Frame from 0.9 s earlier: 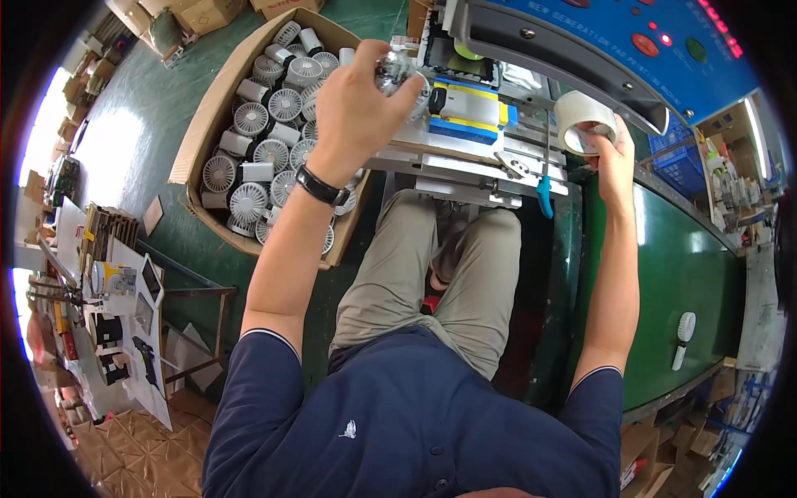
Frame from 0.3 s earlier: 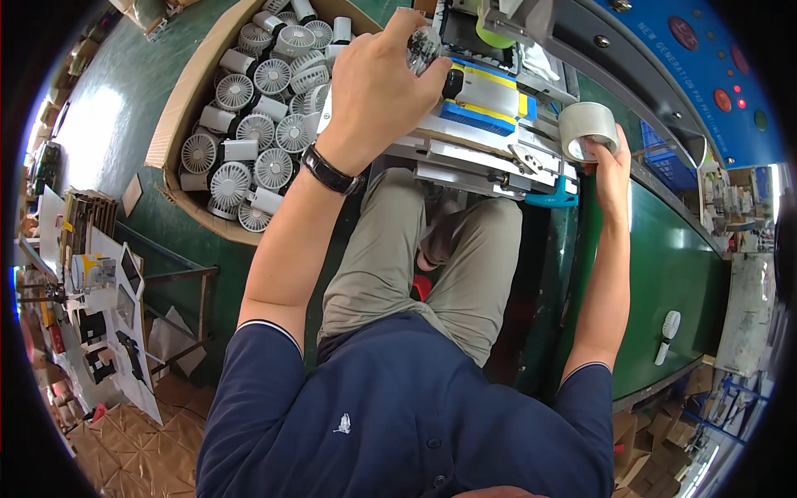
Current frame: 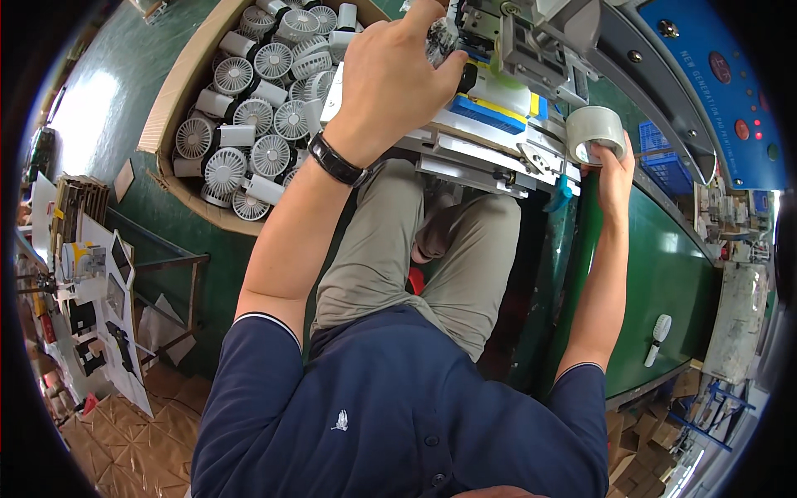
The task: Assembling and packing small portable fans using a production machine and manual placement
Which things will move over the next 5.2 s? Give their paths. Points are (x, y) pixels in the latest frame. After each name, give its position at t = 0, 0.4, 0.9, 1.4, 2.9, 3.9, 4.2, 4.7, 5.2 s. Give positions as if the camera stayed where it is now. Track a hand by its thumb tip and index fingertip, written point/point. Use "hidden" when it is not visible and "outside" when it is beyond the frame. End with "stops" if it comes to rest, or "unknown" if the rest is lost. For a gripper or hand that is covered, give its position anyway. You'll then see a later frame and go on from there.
roll of clear tape: (595, 134) (596, 134) (594, 133) (597, 126) (597, 131) (581, 212) (429, 270) (417, 274) (422, 276)
crumpled wad of ink-stained tape: (440, 37) (440, 39) (438, 39) (418, 33) (435, 35) (288, 177) (338, 243) (361, 253) (369, 249)
left hand: (460, 55)/(446, 22) (453, 59)/(446, 22) (456, 60)/(444, 24) (437, 53)/(422, 10) (428, 52)/(415, 25) (320, 189)/(288, 153) (342, 246)/(334, 220) (366, 268)/(353, 244) (383, 210)/(374, 177)
right hand: (599, 148)/(599, 125) (599, 150)/(599, 126) (598, 148)/(599, 127) (601, 140)/(602, 119) (596, 141)/(598, 129) (581, 221)/(604, 183) (446, 281)/(449, 261) (427, 292)/(437, 274) (545, 194)/(569, 187)

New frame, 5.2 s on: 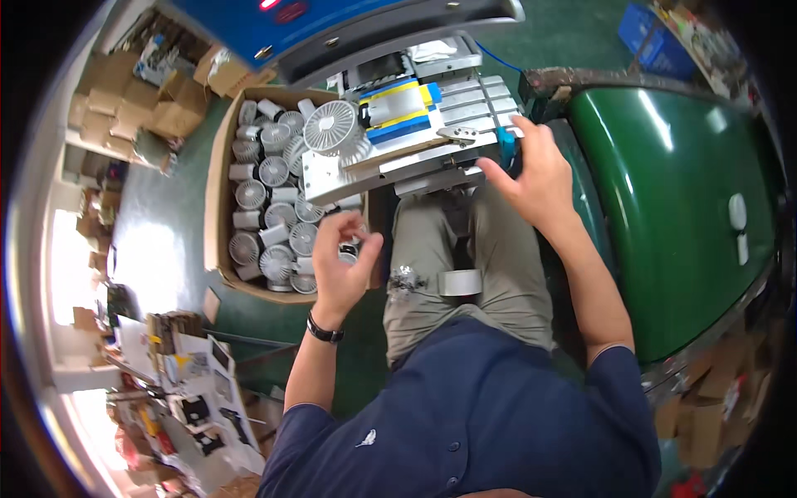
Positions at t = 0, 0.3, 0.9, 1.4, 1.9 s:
teal T-handle hex key: (506, 143) (564, 135) hidden hidden hidden
left hand: (376, 240)/(358, 220) (314, 98)/(308, 84) (332, 38)/(330, 36) (332, 39)/(329, 34) (350, 41)/(343, 30)
right hand: (497, 154)/(514, 134) (551, 133)/(551, 121) outside/(469, 5) outside/(475, 0) outside

